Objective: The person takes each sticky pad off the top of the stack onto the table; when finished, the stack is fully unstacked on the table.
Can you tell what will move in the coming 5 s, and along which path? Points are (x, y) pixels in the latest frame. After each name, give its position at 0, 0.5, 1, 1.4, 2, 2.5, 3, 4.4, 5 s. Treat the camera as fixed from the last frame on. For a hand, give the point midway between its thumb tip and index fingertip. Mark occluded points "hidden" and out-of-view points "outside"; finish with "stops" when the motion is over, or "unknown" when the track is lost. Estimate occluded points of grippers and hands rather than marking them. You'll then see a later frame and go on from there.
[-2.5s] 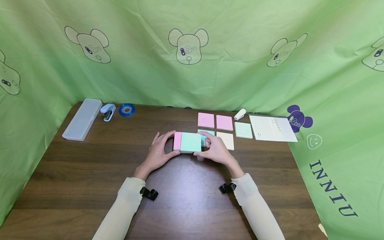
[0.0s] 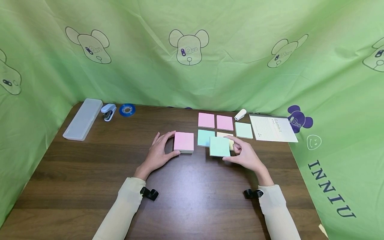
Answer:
mint green sticky pad: (220, 147) (227, 147) (233, 148) (240, 148) (245, 147) stops
right hand: (226, 149) (235, 149) (241, 150) (248, 149) (254, 149) (254, 151) (256, 151) stops

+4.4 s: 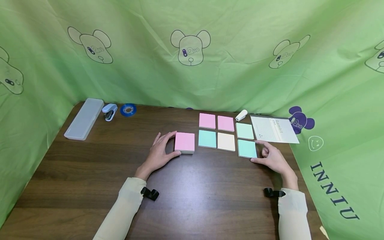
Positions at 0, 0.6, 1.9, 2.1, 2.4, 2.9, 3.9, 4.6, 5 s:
right hand: (257, 151) (258, 150) (236, 147) (231, 147) (223, 148) (211, 147) (194, 143) stops

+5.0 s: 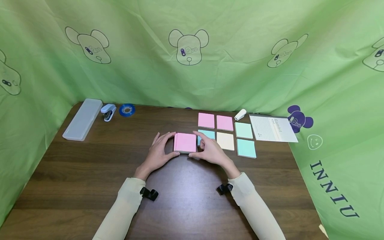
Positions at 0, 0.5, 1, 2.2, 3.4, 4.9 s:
pink sticky pad: (187, 143) (187, 143) (188, 144) (194, 145) (203, 152) (206, 160)
right hand: (193, 143) (193, 144) (195, 145) (201, 148) (210, 155) (213, 164)

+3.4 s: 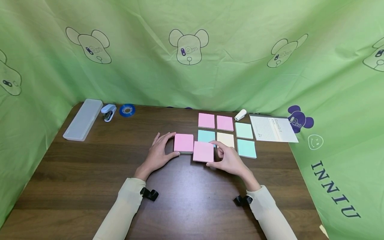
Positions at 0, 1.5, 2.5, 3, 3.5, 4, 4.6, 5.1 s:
pink sticky pad: (203, 152) (206, 160) stops
right hand: (210, 155) (213, 164) (208, 158) (204, 151) (196, 146) (193, 144) stops

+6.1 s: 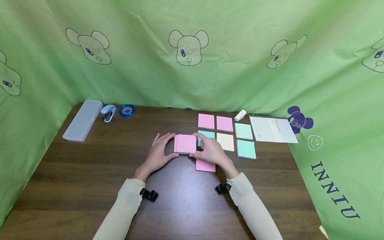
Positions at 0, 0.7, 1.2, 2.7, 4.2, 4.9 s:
pink sticky pad: (187, 143) (190, 145) (194, 145) (214, 158) (227, 163) (227, 164)
right hand: (194, 145) (197, 146) (202, 148) (221, 162) (235, 165) (235, 167)

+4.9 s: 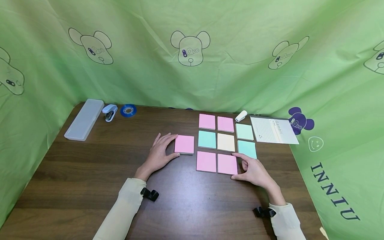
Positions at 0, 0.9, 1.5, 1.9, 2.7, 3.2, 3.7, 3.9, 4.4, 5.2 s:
right hand: (235, 167) (234, 168) (234, 167) (234, 166) (226, 157) (216, 150) (206, 144) (202, 143) (195, 144) (191, 145)

